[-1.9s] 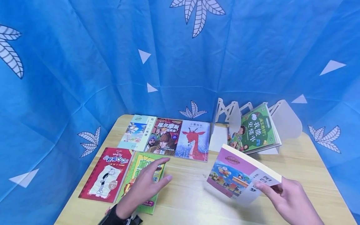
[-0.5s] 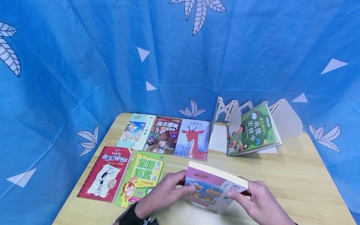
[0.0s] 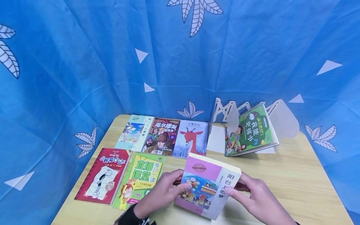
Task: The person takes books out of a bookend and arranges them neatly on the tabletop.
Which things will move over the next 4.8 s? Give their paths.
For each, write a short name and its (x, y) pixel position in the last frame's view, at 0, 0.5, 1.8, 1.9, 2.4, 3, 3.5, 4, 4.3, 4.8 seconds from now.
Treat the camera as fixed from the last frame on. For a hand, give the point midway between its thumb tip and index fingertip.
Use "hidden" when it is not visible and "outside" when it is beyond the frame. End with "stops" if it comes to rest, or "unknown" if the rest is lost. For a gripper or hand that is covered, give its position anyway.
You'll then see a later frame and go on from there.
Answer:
pink and white paperback book: (207, 186) (197, 185) (179, 189) stops
left hand: (188, 183) (182, 178) (167, 183) (166, 184) (163, 186) (162, 186) (162, 183) (166, 171) stops
right hand: (222, 182) (233, 176) (239, 177) unknown

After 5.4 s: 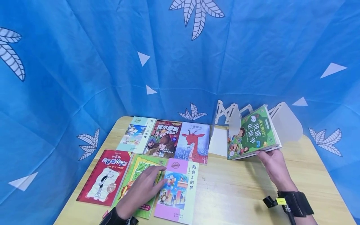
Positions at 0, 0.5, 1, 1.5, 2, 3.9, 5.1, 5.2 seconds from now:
blue Diary of a Wimpy Kid book: hidden (258, 157) (260, 159) (273, 156) (287, 153) hidden (239, 191) (239, 191)
left hand: (163, 174) (165, 174) (165, 174) (167, 175) (165, 176) (178, 169) (212, 174) (213, 174)
right hand: (255, 143) (256, 145) (259, 149) (271, 155) (290, 160) unknown

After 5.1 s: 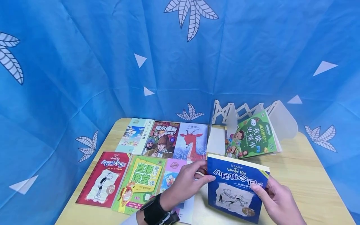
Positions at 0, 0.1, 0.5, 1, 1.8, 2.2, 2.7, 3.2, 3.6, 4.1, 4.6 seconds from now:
blue Diary of a Wimpy Kid book: (236, 188) (236, 188) (236, 186) (231, 185) (223, 193) (221, 194) (220, 194) (219, 197) stops
left hand: (210, 172) (210, 172) (212, 167) (210, 164) (203, 177) (200, 181) (204, 180) (219, 191) (217, 190) (217, 192) (217, 188)
right hand: (248, 177) (247, 178) (248, 174) (264, 166) (269, 164) (268, 165) (266, 166) (259, 160) (253, 149) stops

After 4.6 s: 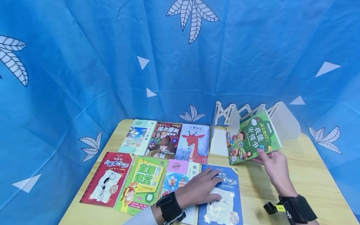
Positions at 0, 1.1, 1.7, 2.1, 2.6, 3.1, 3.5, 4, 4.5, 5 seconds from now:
green picture book with cartoon children: (254, 137) (282, 146) (268, 167) (259, 178) (255, 180) (261, 182) (266, 183) (271, 188) (267, 192) (267, 194)
left hand: (219, 189) (222, 175) (226, 166) (230, 170) (227, 173) (231, 174) (236, 176) (239, 179) (236, 185) (238, 190)
right hand: (256, 148) (298, 161) (295, 175) (286, 179) (278, 177) (290, 181) (289, 177) (289, 178) (281, 180) (283, 189)

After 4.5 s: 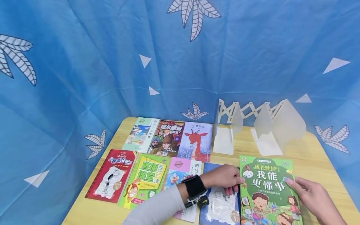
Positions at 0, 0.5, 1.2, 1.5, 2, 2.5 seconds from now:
left hand: (237, 185) (240, 189) (241, 189) (240, 189) (242, 188) (242, 191)
right hand: (284, 180) (286, 189) (277, 185) (277, 189) (279, 191) (278, 187)

